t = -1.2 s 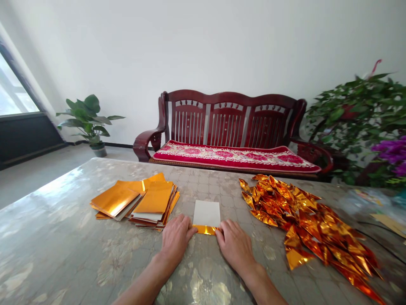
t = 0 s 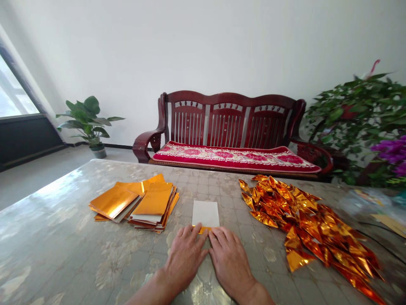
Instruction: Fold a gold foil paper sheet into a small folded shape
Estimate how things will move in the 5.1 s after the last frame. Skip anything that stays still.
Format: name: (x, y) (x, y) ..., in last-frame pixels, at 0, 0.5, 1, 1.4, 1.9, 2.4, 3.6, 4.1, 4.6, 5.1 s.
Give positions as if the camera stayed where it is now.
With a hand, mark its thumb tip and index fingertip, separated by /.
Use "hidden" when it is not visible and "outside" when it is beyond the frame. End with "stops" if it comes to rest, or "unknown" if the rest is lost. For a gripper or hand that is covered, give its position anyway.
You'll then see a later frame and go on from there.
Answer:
gold foil paper sheet with white back: (206, 217) (205, 218) (204, 223) (205, 221) (209, 235) (212, 224) (208, 223) stops
left hand: (206, 248)/(209, 231) (194, 244)/(198, 230) (202, 244)/(201, 250) (203, 241)/(204, 242) (201, 233)/(207, 235) (205, 239)/(206, 242) (200, 230)/(193, 235) (200, 231)/(193, 235) (205, 237)/(213, 233) (199, 247)/(209, 236)
right hand: (210, 247)/(207, 232) (220, 242)/(215, 233) (223, 233)/(224, 231) (225, 229)/(223, 224) (215, 239)/(213, 229) (216, 236)/(214, 238) (220, 231)/(218, 231) (220, 231)/(218, 232) (220, 232)/(217, 229) (222, 245)/(213, 235)

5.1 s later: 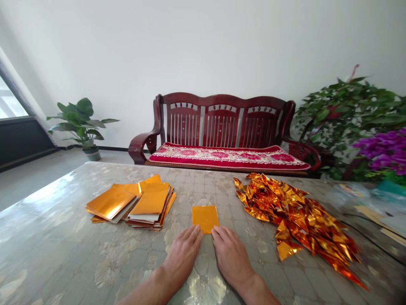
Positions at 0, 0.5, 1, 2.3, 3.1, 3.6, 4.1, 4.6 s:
left hand: (196, 243)/(205, 233) (193, 243)/(197, 242) (201, 246)/(203, 245) (199, 223)/(202, 223) (204, 229)/(204, 234) (199, 227)/(199, 231) (199, 225)/(195, 229) (199, 225)/(195, 227)
right hand: (218, 240)/(210, 231) (226, 232)/(220, 234) (222, 226)/(222, 225) (219, 224)/(214, 220) (216, 229)/(214, 231) (219, 228)/(218, 231) stops

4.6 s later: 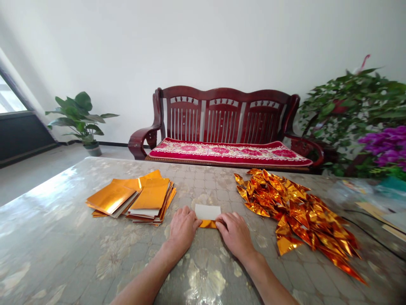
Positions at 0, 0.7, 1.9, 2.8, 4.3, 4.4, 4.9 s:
left hand: (198, 220)/(195, 222) (199, 219)/(194, 219) (209, 242)/(210, 223) (204, 241)/(202, 222) (205, 234)/(213, 227) (206, 233)/(213, 224) (207, 229)/(211, 227)
right hand: (219, 220)/(218, 223) (219, 219)/(217, 222) (220, 219)/(219, 217) (225, 229)/(220, 230) (215, 227)/(208, 227) (215, 226)/(209, 226) (214, 237)/(211, 226)

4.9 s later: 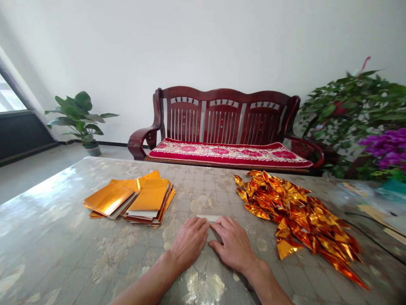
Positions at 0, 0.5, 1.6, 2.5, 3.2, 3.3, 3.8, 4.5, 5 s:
left hand: (206, 231)/(210, 229) (203, 245)/(209, 231) (201, 219)/(198, 224) (199, 219)/(196, 222) (197, 218)/(197, 216) (201, 219)/(202, 220) (207, 234)/(210, 229) (207, 247)/(211, 228) (203, 243)/(208, 227)
right hand: (213, 240)/(210, 229) (222, 239)/(217, 233) (223, 221)/(223, 226) (222, 219)/(222, 224) (222, 220)/(223, 223) (222, 220)/(223, 224) (215, 230)/(209, 222) (218, 236)/(220, 217) (220, 235)/(220, 218)

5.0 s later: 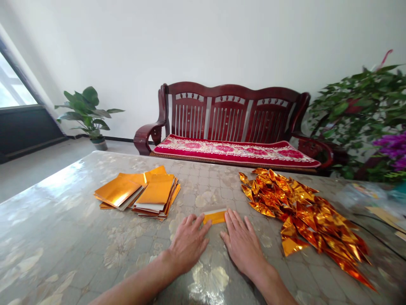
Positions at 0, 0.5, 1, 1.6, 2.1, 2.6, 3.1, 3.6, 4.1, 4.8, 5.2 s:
left hand: (207, 238)/(213, 222) (202, 223)/(207, 222) (204, 219)/(207, 223) (206, 220)/(206, 223) (209, 220)/(207, 225) (205, 215)/(205, 211) (202, 214)/(205, 210) (201, 214)/(204, 209) (200, 213)/(203, 208) (201, 209)/(204, 204) (203, 212)/(206, 202)
right hand: (224, 231)/(225, 214) (217, 223)/(215, 226) (216, 223)/(215, 227) (218, 220)/(217, 225) (215, 222)/(215, 224) (214, 218)/(214, 221) (214, 215)/(216, 220) (215, 215)/(217, 220) (214, 220)/(215, 223) (217, 213)/(218, 219) (217, 212)/(219, 219)

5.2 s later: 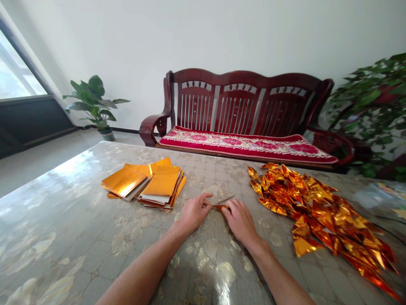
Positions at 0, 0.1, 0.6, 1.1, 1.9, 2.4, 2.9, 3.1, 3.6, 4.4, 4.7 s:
left hand: (210, 206)/(213, 196) (212, 208)/(213, 196) (213, 208)/(214, 197) (216, 210)/(220, 199) (224, 212)/(220, 206) (217, 208)/(219, 193) (215, 214)/(218, 216) (212, 212)/(216, 216) (209, 213)/(215, 216) (211, 217)/(217, 217) (213, 220)/(219, 218)
right hand: (224, 207)/(226, 213) (224, 207)/(226, 213) (223, 207)/(226, 213) (230, 202)/(230, 207) (234, 202)/(233, 202) (230, 209)/(227, 210) (223, 215)/(222, 216) (223, 215)/(221, 216) (221, 211)/(224, 215) stops

